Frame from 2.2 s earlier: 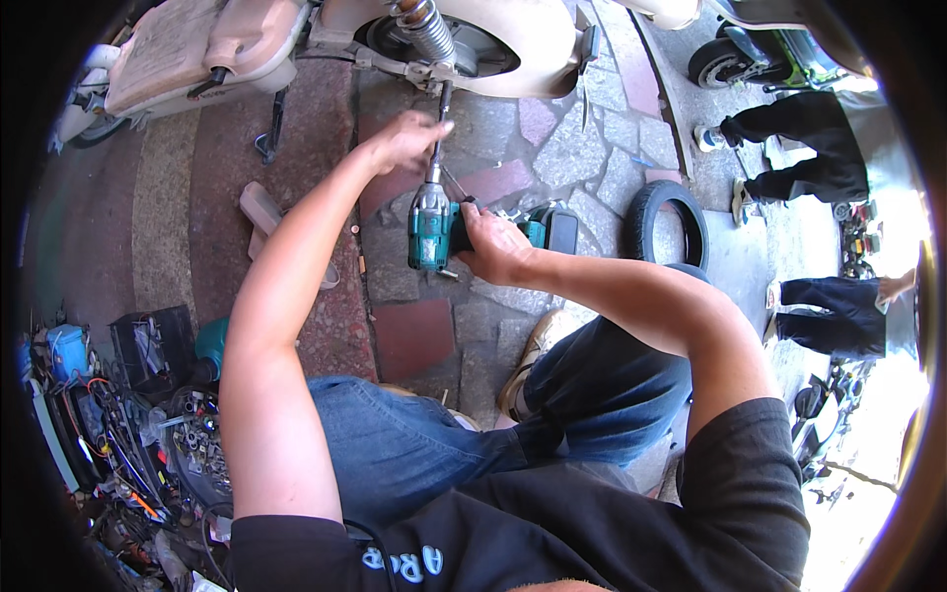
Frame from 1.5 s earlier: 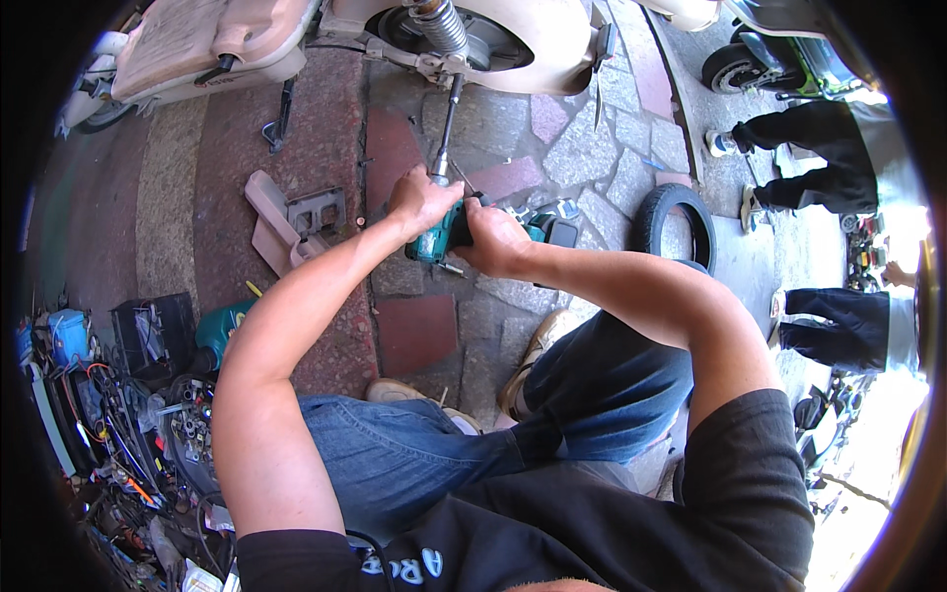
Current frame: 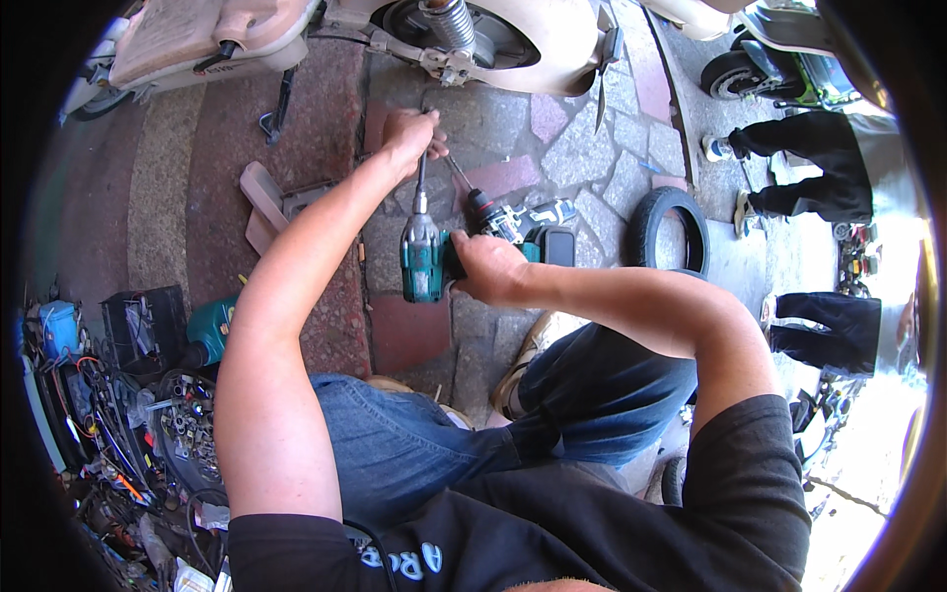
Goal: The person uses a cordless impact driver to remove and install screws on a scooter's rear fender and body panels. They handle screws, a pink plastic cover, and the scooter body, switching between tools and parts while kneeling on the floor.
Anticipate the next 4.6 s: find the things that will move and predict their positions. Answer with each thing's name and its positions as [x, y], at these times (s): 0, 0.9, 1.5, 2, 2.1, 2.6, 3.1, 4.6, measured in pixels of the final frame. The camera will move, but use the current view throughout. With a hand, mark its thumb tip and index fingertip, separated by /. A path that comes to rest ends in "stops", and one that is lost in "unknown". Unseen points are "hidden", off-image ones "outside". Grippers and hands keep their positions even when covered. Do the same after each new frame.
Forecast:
teal cordless impact driver: [444, 259] [444, 223] [442, 227] [437, 228] [440, 225] [442, 281] [452, 326] [450, 329]
long socket extension: [422, 167] [441, 112] [440, 116] [439, 111] [440, 112] [407, 184] [393, 261] [403, 274]
left hand: [435, 114]/[439, 126] [467, 150]/[438, 174] [453, 173]/[417, 171] [456, 148]/[426, 161] [458, 104]/[434, 117] [455, 77]/[444, 81] [446, 81]/[449, 88] [460, 79]/[450, 83]
right hand: [459, 288]/[462, 245] [458, 247]/[465, 202] [450, 247]/[460, 215] [453, 250]/[464, 212] [453, 251]/[465, 211] [459, 306]/[457, 265] [464, 321]/[452, 303] [466, 331]/[452, 309]

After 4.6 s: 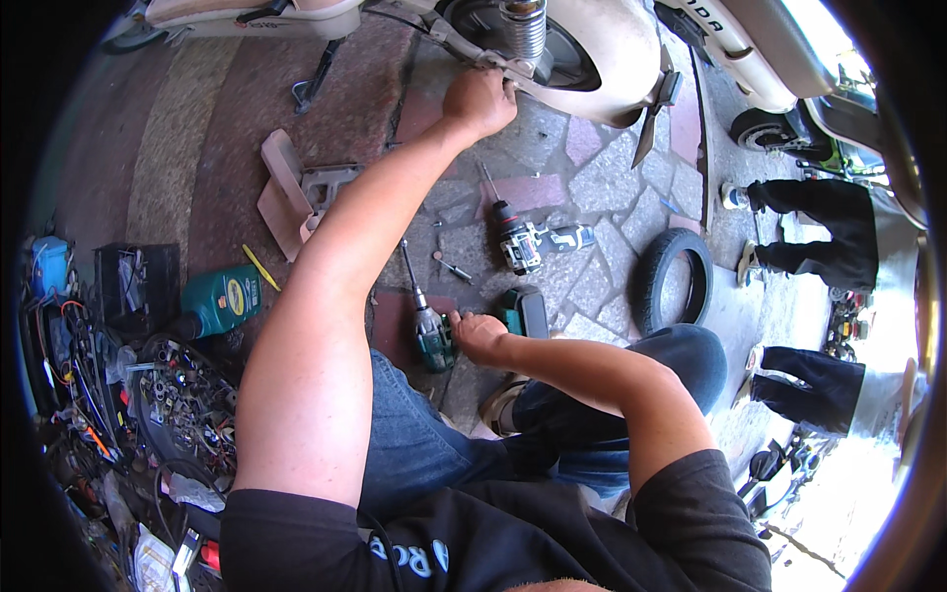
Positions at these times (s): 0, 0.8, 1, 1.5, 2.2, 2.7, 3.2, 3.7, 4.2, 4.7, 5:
small metal bolt: [506, 81] [480, 112] hidden hidden hidden hidden hidden hidden hidden hidden hidden
left hand: [511, 86]/[498, 88] [476, 110]/[482, 111] [456, 125]/[455, 123] [437, 167]/[421, 157] [421, 405]/[414, 402] [491, 516]/[489, 506] [356, 532]/[354, 534] [146, 397]/[158, 408] [116, 299]/[118, 305] [98, 273]/[100, 271] [94, 284]/[96, 284]
right hand: [466, 339]/[455, 314] [463, 338]/[454, 314] [461, 337]/[455, 316] [471, 301]/[469, 295] [465, 299]/[449, 264] [479, 421]/[489, 401] [410, 332]/[434, 297] [144, 284]/[139, 286] [175, 277]/[170, 278] [168, 304]/[165, 293] [122, 307]/[122, 298]

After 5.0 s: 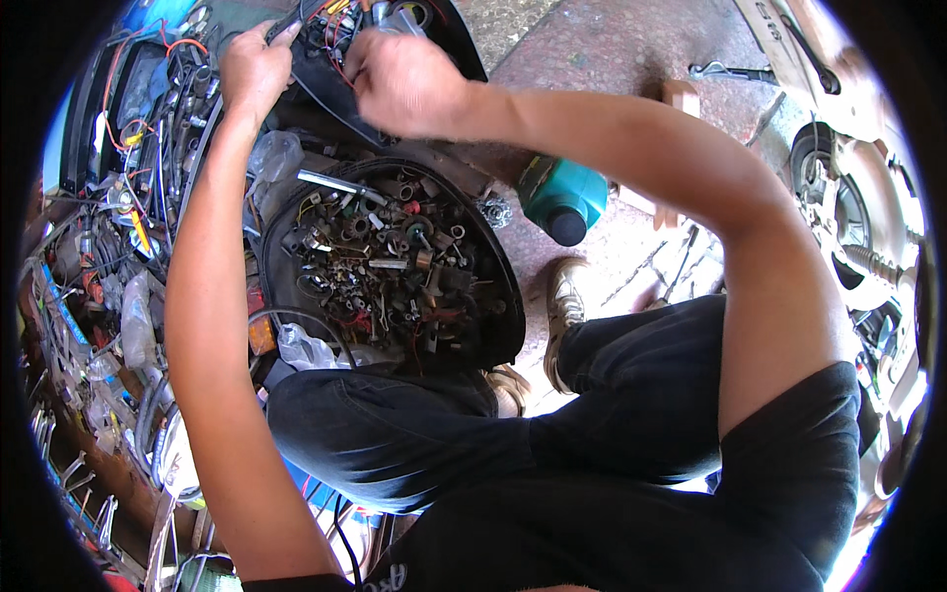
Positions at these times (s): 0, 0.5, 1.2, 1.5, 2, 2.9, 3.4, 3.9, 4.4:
teal cordless impact driver: [672, 337] [672, 337] [672, 337] [672, 337] [672, 337] [672, 337] [672, 337] [670, 334] [745, 345]
long socket extension: [679, 263] [679, 263] [679, 263] [679, 263] [679, 263] [679, 263] [679, 263] [657, 235] [671, 225]
long thin screwdriver bit: hidden hidden hidden hidden outside [735, 239] hidden hidden hidden
black plastic toolbox: [385, 62] [386, 74] [387, 68] [385, 59] [356, 39] stops
left hand: [294, 26]/[288, 27] [295, 36]/[281, 30] [292, 29]/[274, 29] [285, 26]/[281, 30] [264, 34]/[249, 39] outside [785, 168]/[782, 178] [657, 249]/[636, 247] [648, 224]/[636, 210]
right hand: [362, 89]/[361, 74] [337, 40]/[334, 34] [376, 27]/[390, 26] outside outside [738, 236]/[727, 245] [658, 339]/[677, 304] [670, 342]/[677, 310] [746, 352]/[751, 330]

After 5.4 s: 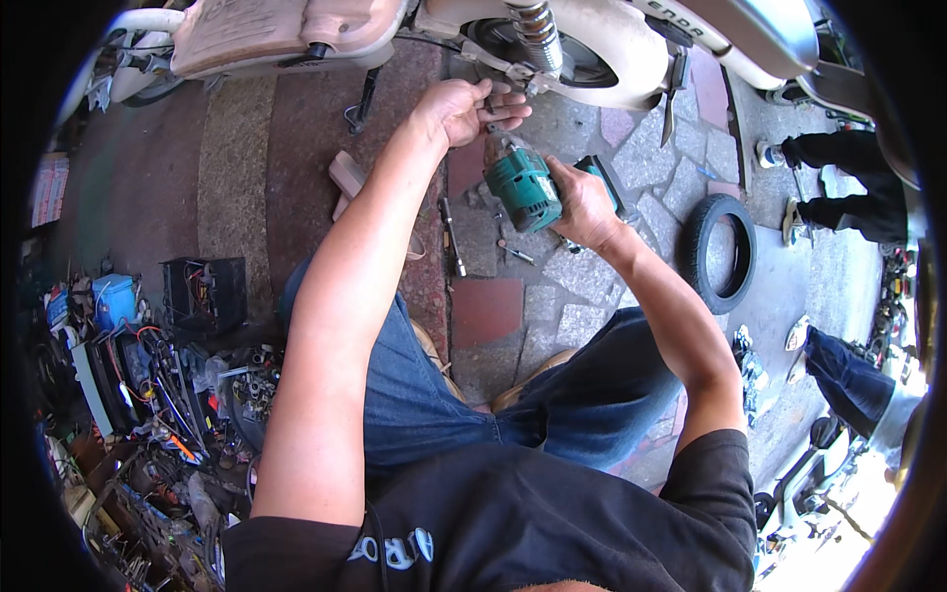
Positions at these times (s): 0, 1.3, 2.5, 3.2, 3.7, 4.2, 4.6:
teal cordless impact driver: [539, 188] [511, 175] [436, 130] [433, 129] [417, 129] stops
long thin screwdriver bit: [490, 121] [449, 89] [427, 55] stops
left hand: [487, 80]/[507, 91] [444, 78]/[468, 86] [424, 60]/[436, 72] [431, 58]/[438, 71] [439, 90]/[412, 103] [437, 94]/[407, 101] [441, 42]/[436, 46]
right hand: [544, 205]/[538, 157] [519, 195]/[512, 148] [452, 147]/[459, 104] [445, 147]/[457, 105] [423, 152]/[441, 118] [413, 155]/[432, 128] [413, 159]/[440, 124]

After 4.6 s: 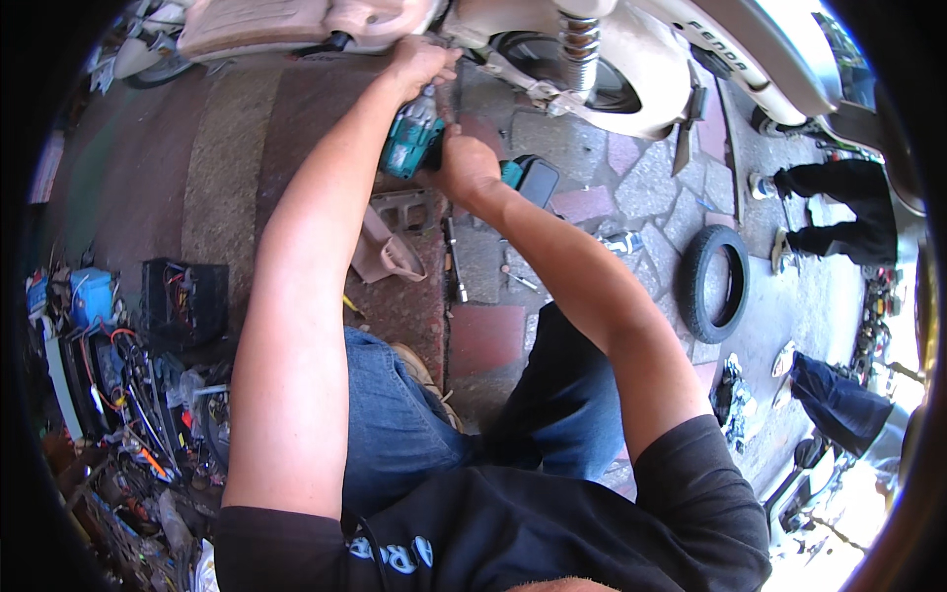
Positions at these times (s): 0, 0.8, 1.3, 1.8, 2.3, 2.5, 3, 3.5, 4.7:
teal cordless impact driver: [429, 148] [445, 260] [457, 272] [460, 277] [528, 255] [568, 234] [624, 256] [635, 222] [663, 376]
camouflage cordless drill: [614, 244] [614, 244] [614, 244] [614, 244] [614, 244] [614, 244] [614, 244] [614, 244] [564, 300]
long thin screwdriver bit: [441, 62] hidden hidden hidden [497, 192] [545, 173] [484, 133] hidden hidden
left hand: [462, 52]/[455, 57] [441, 148]/[436, 148] [438, 165]/[440, 167] [425, 152]/[433, 164] [484, 170]/[497, 184] [542, 154]/[555, 170] [488, 159]/[487, 162] [446, 246]/[434, 250] [538, 308]/[509, 271]
right hand: [422, 172]/[453, 138] [467, 263]/[464, 236] [480, 294]/[472, 270] [490, 295]/[482, 280] [557, 259]/[544, 244] [592, 238]/[584, 216] [640, 261]/[631, 230] [642, 240]/[645, 231] [666, 393]/[673, 372]

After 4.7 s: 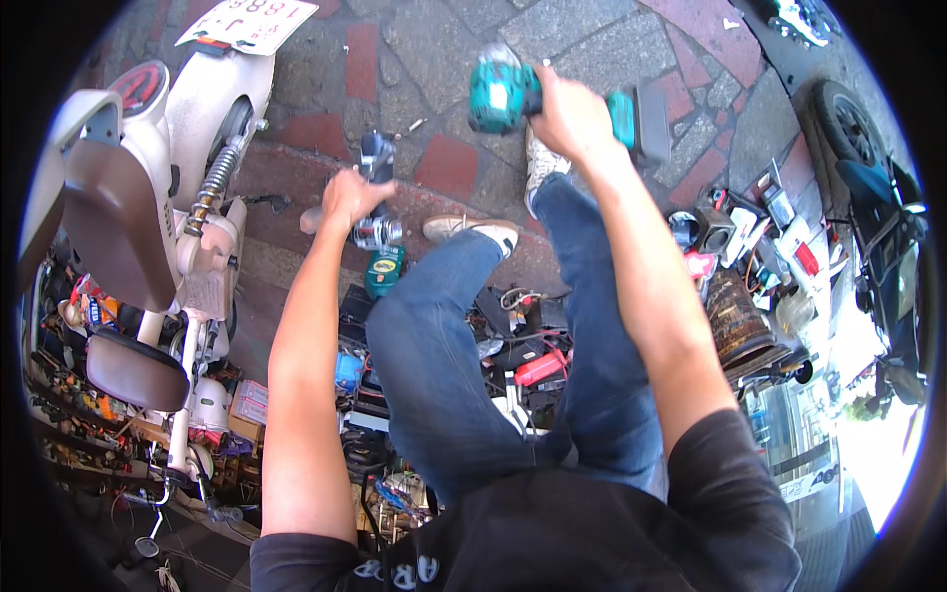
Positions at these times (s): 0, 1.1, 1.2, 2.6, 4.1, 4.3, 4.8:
teal cordless impact driver: [524, 101] [601, 178] [603, 180] hidden hidden [75, 111] [138, 98]
camouflage cordless drill: [376, 200] [393, 145] [390, 146] [376, 401] hidden hidden [180, 24]
long socket extension: hidden [418, 126] [418, 124] hidden hidden hidden [139, 78]
left hand: [393, 190]/[369, 189] [411, 133]/[388, 132] [406, 134]/[382, 133] [409, 402]/[400, 395] unknown
right hand: [542, 111]/[539, 76] [601, 197]/[615, 160] [605, 203]/[619, 165] unknown

